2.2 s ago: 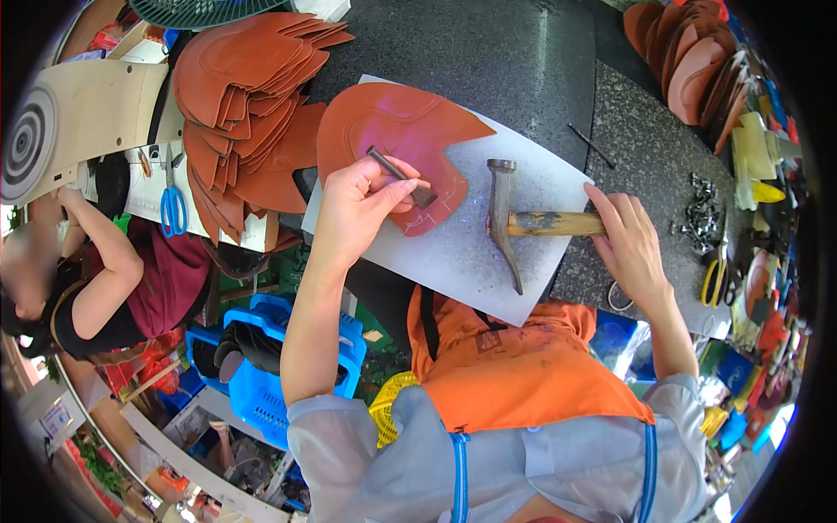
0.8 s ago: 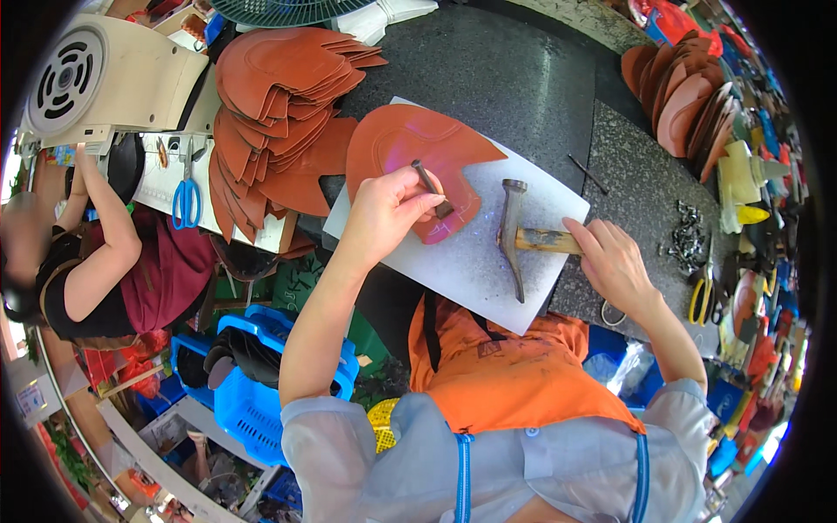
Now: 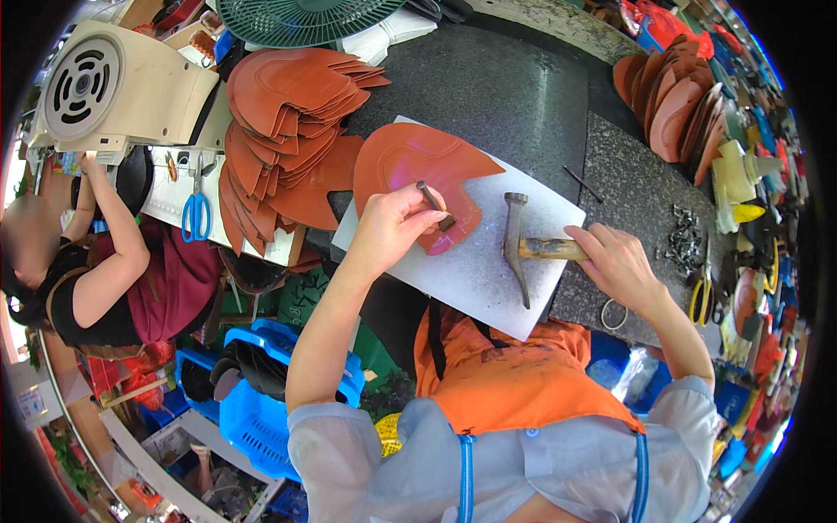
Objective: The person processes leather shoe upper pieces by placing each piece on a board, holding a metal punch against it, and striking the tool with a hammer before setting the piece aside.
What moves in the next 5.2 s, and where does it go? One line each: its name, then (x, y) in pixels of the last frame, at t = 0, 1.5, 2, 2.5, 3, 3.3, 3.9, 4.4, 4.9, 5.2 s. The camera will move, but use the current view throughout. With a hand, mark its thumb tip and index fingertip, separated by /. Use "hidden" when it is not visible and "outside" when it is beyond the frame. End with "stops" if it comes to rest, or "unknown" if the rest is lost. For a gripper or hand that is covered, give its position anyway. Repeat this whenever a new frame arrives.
wooden-handled hammer: (531, 247) (549, 256) (608, 265) stops
wide flat-tipped metal punch: (435, 205) (418, 237) (403, 235) (404, 283) (318, 373) (458, 261) hidden hidden hidden hidden
brown leather shoe upper: (418, 170) (418, 170) (442, 234) (486, 317) (419, 236) (448, 196) stops
left hand: (439, 212)/(440, 211) (413, 243)/(428, 241) (416, 248)/(405, 209) (461, 306)/(445, 266) (358, 297)/(283, 266) (445, 274)/(456, 252) (473, 232)/(459, 199) (475, 220)/(459, 188) stops
right hand: (585, 261)/(575, 230) (582, 269)/(590, 243) (452, 211)/(447, 206) (454, 267)/(472, 278) (499, 250)/(498, 220) (498, 266)/(509, 246) (707, 239)/(704, 233) (731, 230)/(724, 233) (726, 231)/(725, 232) (729, 231)/(731, 234)

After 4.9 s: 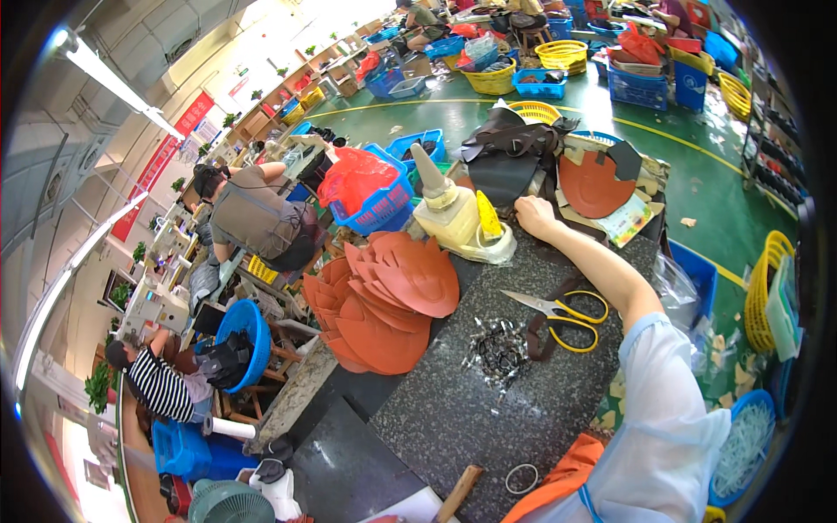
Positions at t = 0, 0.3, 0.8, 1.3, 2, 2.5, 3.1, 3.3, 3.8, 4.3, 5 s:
wooden-handled hammer: (452, 505) (452, 505) (452, 505) (452, 505) (452, 505) (452, 505) (452, 505) (452, 505) (452, 505) (426, 514) outside
thin metal punch: hidden hidden hidden hidden hidden hidden (407, 470) (404, 504) outside outside outside
brown leather shoe upper: (387, 519) (387, 519) (387, 519) (387, 519) (387, 519) (387, 519) (387, 519) (387, 519) (387, 519) outside outside
right hand: (520, 213)/(522, 213) (521, 208)/(525, 204) (519, 208)/(529, 206) (519, 197)/(526, 200) (506, 204)/(508, 201) (507, 197)/(506, 195) (428, 458)/(423, 446) (414, 484)/(415, 480) (460, 517)/(428, 519) (453, 505)/(437, 498) outside

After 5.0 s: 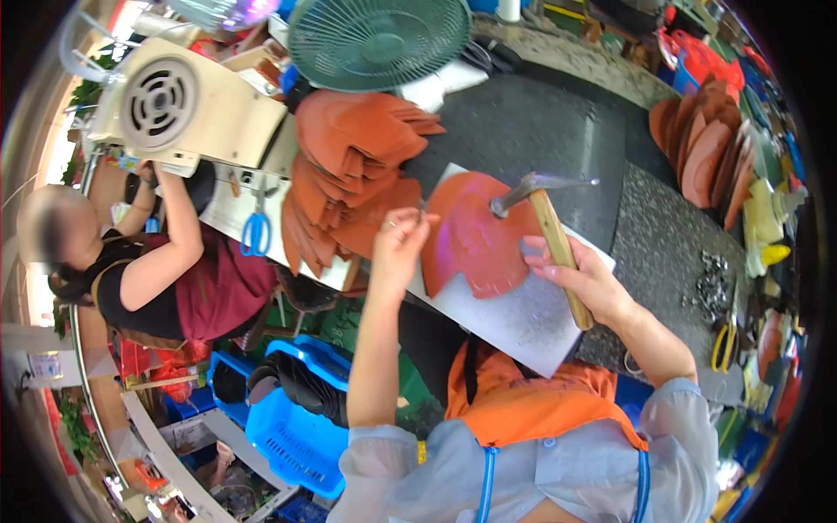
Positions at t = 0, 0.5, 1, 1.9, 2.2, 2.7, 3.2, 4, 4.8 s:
wooden-handled hammer: (541, 207) (526, 182) (542, 207) (588, 312) (591, 318) (591, 299) (604, 271) (508, 208) (597, 104)
thin metal punch: (421, 211) (417, 234) (447, 301) (491, 279) (494, 280) (497, 283) (497, 273) (400, 202) hidden
brown leather shoe upper: (473, 235) (466, 234) (486, 257) (494, 249) (494, 249) (494, 249) (494, 249) (488, 262) (561, 150)
brown leather shoe upper: (353, 127) (353, 127) (353, 127) (353, 127) (353, 127) (353, 127) (353, 127) (353, 127) (490, 209)
left hand: (427, 225)/(434, 219) (418, 248)/(423, 236) (448, 308)/(451, 298) (497, 283)/(500, 274) (501, 284)/(502, 282) (499, 289)/(503, 285) (501, 276)/(505, 272) (407, 209)/(392, 172) (466, 246)/(465, 233)
right hand: (550, 270)/(536, 238) (528, 247)/(518, 230) (548, 271)/(539, 259) (605, 347)/(606, 327) (610, 344)/(613, 322) (625, 337)/(626, 313) (620, 322)/(633, 303) (532, 249)/(546, 220) (610, 144)/(615, 135)

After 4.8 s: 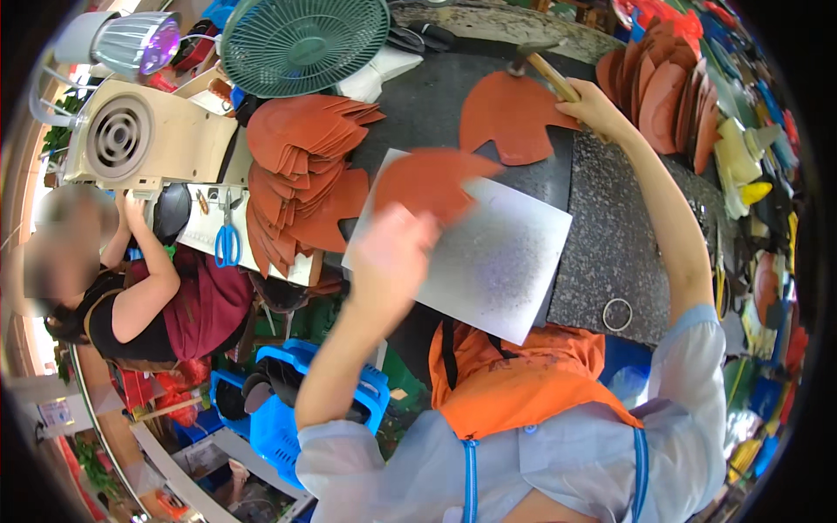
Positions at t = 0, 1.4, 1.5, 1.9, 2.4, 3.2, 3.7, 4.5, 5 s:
wooden-handled hammer: (543, 68) (575, 213) (581, 194) (502, 186) (460, 137) (539, 247) (591, 222) (590, 199) (479, 184)
thin metal punch: hidden (460, 246) (457, 246) (374, 180) (396, 215) (429, 272) (457, 256) (462, 248) (392, 219)
brown leather shoe upper: (429, 183) (450, 217) (450, 217) (450, 217) (459, 194) (498, 129) stops
brown leather shoe upper: (301, 128) (301, 128) (304, 129) (319, 135) (340, 143) (451, 220) (451, 220) (451, 220) (456, 236)
left hand: (415, 224)/(412, 211) (461, 245)/(466, 241) (461, 245)/(465, 242) (391, 184)/(393, 166) (333, 201)/(340, 173) (438, 279)/(448, 258) (461, 257)/(463, 246) (469, 249)/(471, 243) (392, 220)/(392, 209)
right hand: (560, 105)/(564, 95) (585, 253)/(604, 233) (595, 242)/(608, 219) (530, 223)/(539, 193) (504, 165)/(506, 143) (572, 273)/(578, 251) (609, 274)/(608, 230) (598, 252)/(607, 226) (508, 220)/(516, 190)

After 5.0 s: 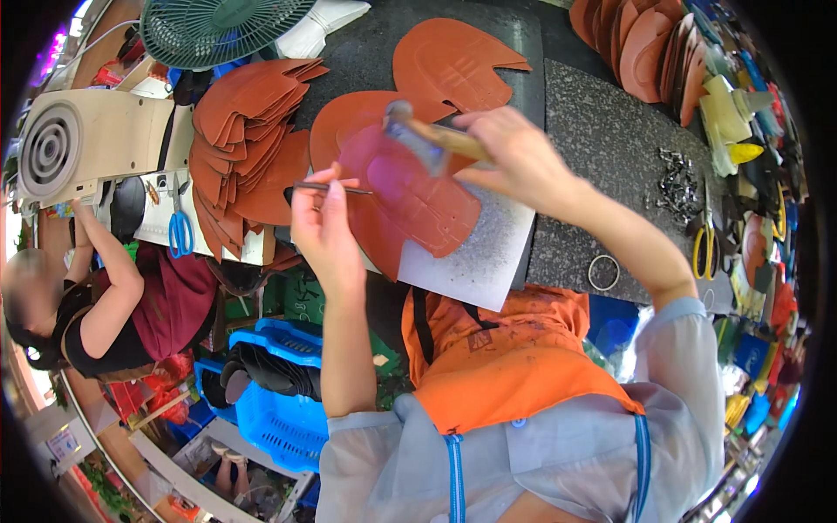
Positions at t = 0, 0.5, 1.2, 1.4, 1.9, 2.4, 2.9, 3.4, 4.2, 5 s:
wooden-handled hammer: (429, 137) (454, 20) (450, 40) (458, 5) (478, 65) (377, 94) (369, 16) (453, 54) (523, 163) (540, 143)
thin metal punch: (332, 188) (329, 186) (369, 179) (375, 181) (378, 169) (257, 124) hidden hidden (390, 228) (398, 220)
brown leather shoe upper: (405, 199) (440, 74) (423, 65) (423, 65) (423, 65) (423, 65) hidden hidden hidden hidden
brown leather shoe upper: (353, 120) (353, 120) (353, 120) (353, 120) (353, 120) (366, 158) (384, 120) (433, 59) stops
brown leather shoe upper: (249, 95) (249, 95) (249, 95) (249, 95) (249, 95) (249, 95) (249, 122) (385, 190) stops
left hand: (332, 189)/(331, 176) (336, 185)/(336, 176) (376, 179)/(376, 172) (382, 182)/(384, 176) (383, 169)/(385, 162) (278, 129)/(265, 103) (257, 189)/(253, 157) (356, 257)/(363, 230) (396, 228)/(395, 218) (404, 220)/(406, 213)
right hand: (466, 174)/(472, 140) (475, 44)/(479, 31) (494, 97)/(502, 83) (500, 105)/(495, 80) (516, 131)/(532, 105) (407, 118)/(418, 89) (407, 69)/(409, 53) (484, 96)/(493, 77) (552, 208)/(552, 175) (558, 200)/(555, 156)

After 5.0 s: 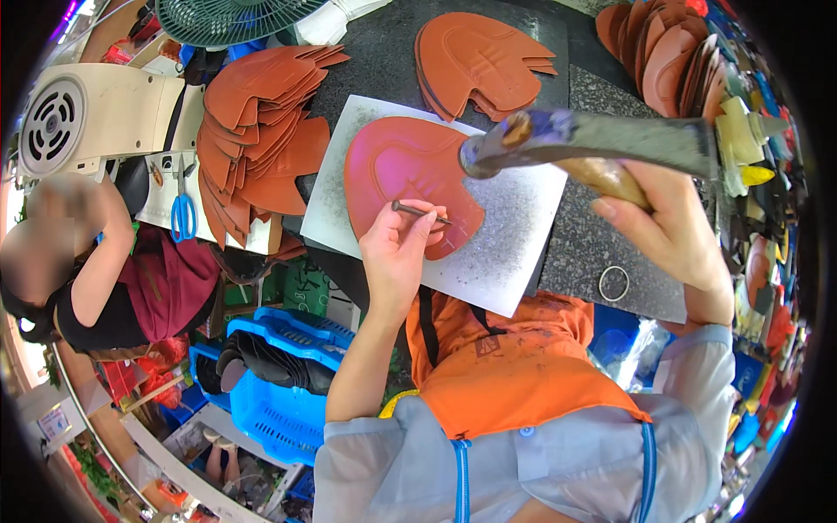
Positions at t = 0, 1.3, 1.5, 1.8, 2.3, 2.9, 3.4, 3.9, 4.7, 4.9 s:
wooden-handled hammer: (582, 150) (404, 158) (435, 81) (503, 20) outside (514, 151) (450, 179) (515, 71) (390, 81) outside
thin metal punch: (421, 213) (367, 241) (360, 245) (368, 244) (370, 222) (373, 195) (379, 191) (384, 187) hidden hidden
brown leather shoe upper: (411, 175) (404, 194) (444, 116) (476, 66) (470, 39) (452, 27) (452, 27) (452, 27) (452, 27) hidden
brown leather shoe upper: (262, 84) (283, 140) (331, 156) (342, 162) (356, 151) (356, 151) (356, 151) (356, 151) (387, 141) (461, 40)
left hand: (428, 214)/(431, 207) (322, 211)/(312, 183) (348, 220)/(339, 197) (359, 222)/(349, 200) (353, 233)/(363, 203) (383, 195)/(382, 184) (399, 202)/(403, 195) (396, 188)/(399, 180) (249, 130)/(244, 100) (250, 132)/(255, 108)
right hand: (595, 210)/(594, 166) (455, 182)/(460, 155) (479, 95)/(483, 70) (499, 63)/(516, 47) (496, 26)/(514, 9) (551, 190)/(556, 164) (504, 202)/(510, 168) (525, 163)/(542, 119) (426, 84)/(399, 65) (491, 13)/outside

